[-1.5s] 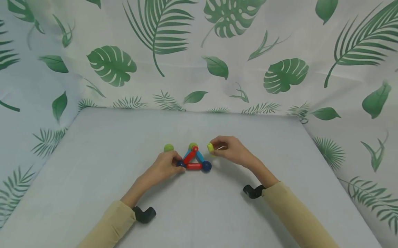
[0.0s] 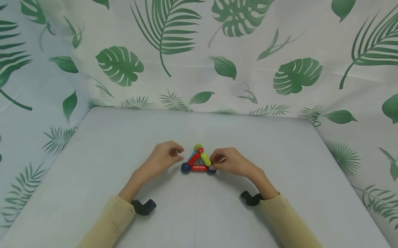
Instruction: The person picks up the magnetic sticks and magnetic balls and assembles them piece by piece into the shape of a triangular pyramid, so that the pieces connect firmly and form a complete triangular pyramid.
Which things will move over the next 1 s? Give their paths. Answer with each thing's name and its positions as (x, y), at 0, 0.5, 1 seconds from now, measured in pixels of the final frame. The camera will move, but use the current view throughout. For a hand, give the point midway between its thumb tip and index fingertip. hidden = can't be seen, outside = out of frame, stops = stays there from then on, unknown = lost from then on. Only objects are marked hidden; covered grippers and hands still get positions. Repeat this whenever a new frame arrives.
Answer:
green magnetic ball: (175, 149) (176, 149) (198, 147)
left hand: (190, 155) (186, 149) (206, 147)

